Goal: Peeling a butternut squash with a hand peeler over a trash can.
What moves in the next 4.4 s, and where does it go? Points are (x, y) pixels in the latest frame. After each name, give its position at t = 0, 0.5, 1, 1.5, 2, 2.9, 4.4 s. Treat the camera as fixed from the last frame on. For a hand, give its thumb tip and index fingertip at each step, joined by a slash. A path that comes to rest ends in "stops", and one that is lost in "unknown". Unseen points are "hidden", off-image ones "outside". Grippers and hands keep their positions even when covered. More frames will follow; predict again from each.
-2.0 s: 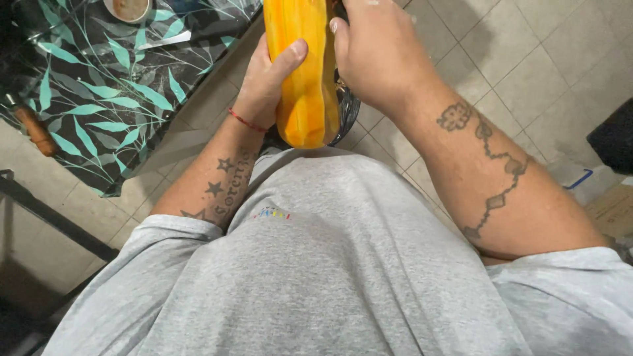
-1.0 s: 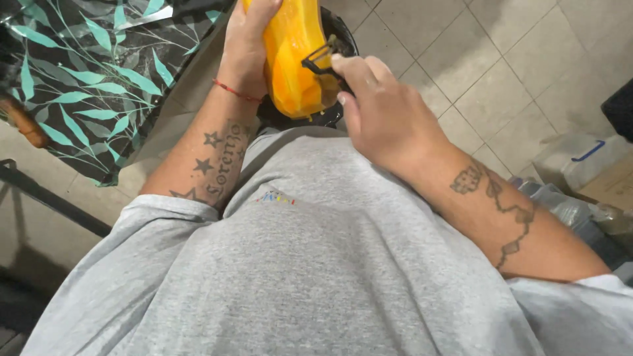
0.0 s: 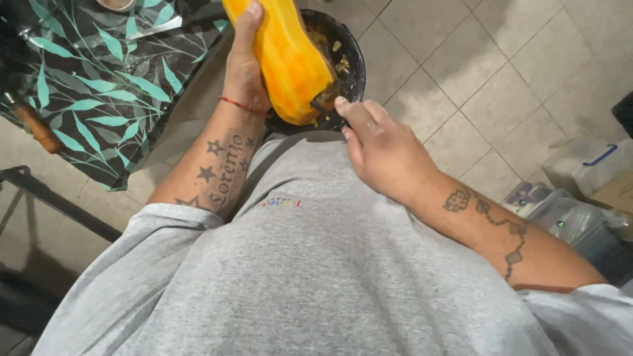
butternut squash: (285, 47) (262, 39) (285, 48) (279, 45) (262, 43) (272, 47) (292, 53)
black hand peeler: (333, 102) (352, 118) (335, 100) (330, 94) (369, 123) (363, 62) outside
left hand: (251, 10)/(281, 5) outside outside outside outside (239, 50)/(289, 23) (297, 56)/(296, 16)
right hand: (345, 133)/(337, 99) (357, 138)/(349, 108) (350, 129)/(341, 102) (346, 117)/(340, 91) (366, 132)/(364, 115) (364, 84)/(359, 41) (325, 95)/outside

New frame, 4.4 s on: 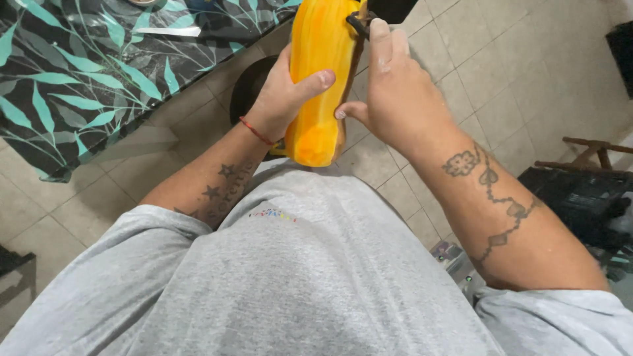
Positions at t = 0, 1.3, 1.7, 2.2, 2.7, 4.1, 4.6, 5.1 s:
butternut squash: (320, 75) (319, 83) (325, 81) (322, 83) (323, 83) (326, 79) (324, 88) (321, 86)
black hand peeler: (361, 25) (364, 31) (374, 34) (374, 39) (383, 41) (376, 34) (371, 47) (367, 45)
left hand: (329, 78)/(329, 46) (327, 69)/(331, 46) (333, 63)/(333, 42) (333, 67)/(327, 42) (323, 57)/(341, 41) (338, 73)/(349, 49) (331, 67)/(333, 52) (328, 69)/(332, 54)
right hand: (342, 117)/(378, 27) (360, 73)/(385, 21) (348, 118)/(384, 30) (350, 103)/(390, 31) (342, 95)/(390, 27) (355, 105)/(396, 29) (353, 104)/(389, 44) (350, 115)/(381, 44)

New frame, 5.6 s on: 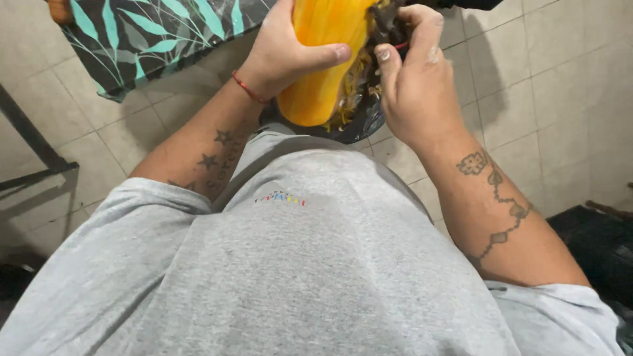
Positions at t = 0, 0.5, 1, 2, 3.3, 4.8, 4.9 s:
butternut squash: (324, 44) (251, 38) (265, 14) (277, 12) (287, 21) (296, 26) (295, 28)
black hand peeler: (390, 27) (298, 39) (304, 40) (308, 38) (311, 45) (310, 51) (306, 57)
left hand: (344, 54)/(336, 4) (269, 60)/(237, 7) (278, 60)/outside (279, 25)/outside outside outside outside
right hand: (388, 48)/(409, 17) (294, 48)/(288, 44) (311, 42)/(305, 54) (307, 48)/(305, 52) (312, 54)/(320, 59) (314, 56)/(317, 62) (313, 60)/(317, 65)

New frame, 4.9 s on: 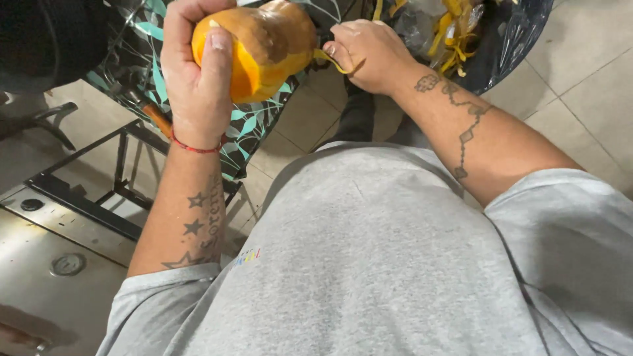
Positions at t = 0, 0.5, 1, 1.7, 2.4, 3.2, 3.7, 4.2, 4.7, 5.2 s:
butternut squash: (259, 47) (256, 43) (255, 43) (265, 58) (270, 53) (268, 60) (263, 69) (272, 60) (274, 56) (275, 73)
black hand peeler: (322, 48) (332, 49) (487, 47) (277, 58) (328, 61) (282, 60) (353, 69) (282, 58) (335, 82) (287, 59)
left hand: (220, 31)/(222, 10) (219, 25)/(223, 14) (222, 18)/(220, 9) (232, 25)/(247, 33) (225, 30)/(245, 12) (243, 29)/(251, 41) (221, 50)/(246, 39) (236, 20)/(252, 22) (218, 26)/(230, 33) (256, 38)/(272, 26)
right hand: (330, 47)/(341, 47) (354, 50)/(341, 49) (477, 62)/(496, 61) (277, 51)/(306, 50) (332, 39)/(335, 44) (291, 54)/(293, 45) (351, 55)/(365, 66) (288, 44)/(294, 39) (338, 77)/(349, 82) (300, 50)/(308, 47)

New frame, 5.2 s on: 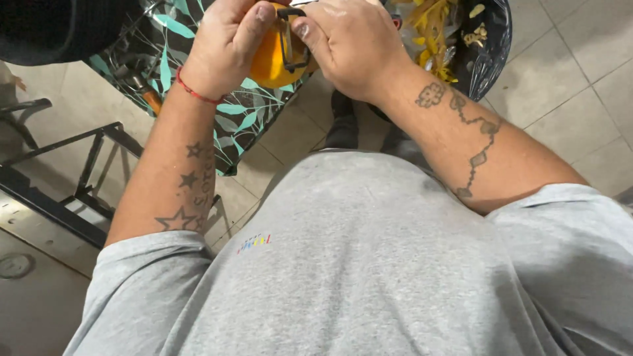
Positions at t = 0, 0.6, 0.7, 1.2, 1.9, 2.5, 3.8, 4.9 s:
butternut squash: (279, 47) (274, 33) (270, 36) (276, 35) (274, 28) (270, 24) (273, 27) (274, 28)
black hand peeler: (293, 34) (344, 58) (336, 60) (321, 52) (310, 42) (298, 47) (305, 46) (425, 69)
left hand: (266, 11)/(281, 4) outside outside/(252, 6) outside/(253, 1) outside outside outside outside
right hand: (306, 24)/(311, 27) (347, 50)/(351, 61) (339, 55)/(346, 64) (327, 50)/(335, 55) (314, 47)/(321, 47) (305, 53)/(308, 44) (310, 43)/(315, 45) (429, 62)/(436, 73)

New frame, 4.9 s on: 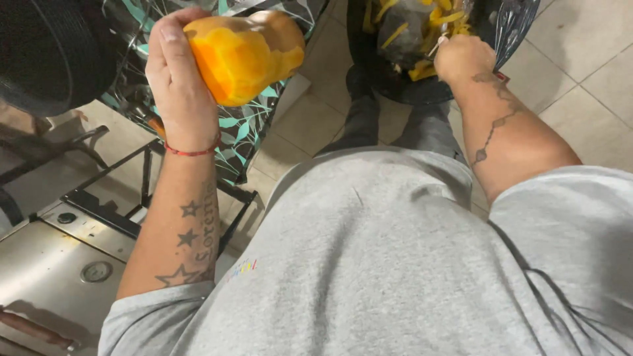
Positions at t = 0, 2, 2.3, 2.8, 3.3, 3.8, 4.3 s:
butternut squash: (243, 55) (237, 31) (232, 39) (244, 52) (258, 53) (272, 45) (272, 40)
black hand peeler: (441, 45) (494, 26) (440, 95) (366, 59) (331, 35) (320, 48) (330, 40)
black lined trash can: (439, 24) (427, 33) (395, 41) (404, 40) stops
left hand: (164, 25)/(198, 18) (132, 8)/(185, 1) (141, 33)/(177, 5) (172, 26)/(187, 15) (185, 20)/(201, 14) (200, 20)/(220, 12) (204, 28)/(217, 10)
right hand: (443, 37)/(456, 47) outside/(500, 7) (437, 63)/(428, 75) (365, 60)/(368, 64) (338, 32)/(344, 24) (324, 54)/(330, 52) (335, 37)/(337, 35)

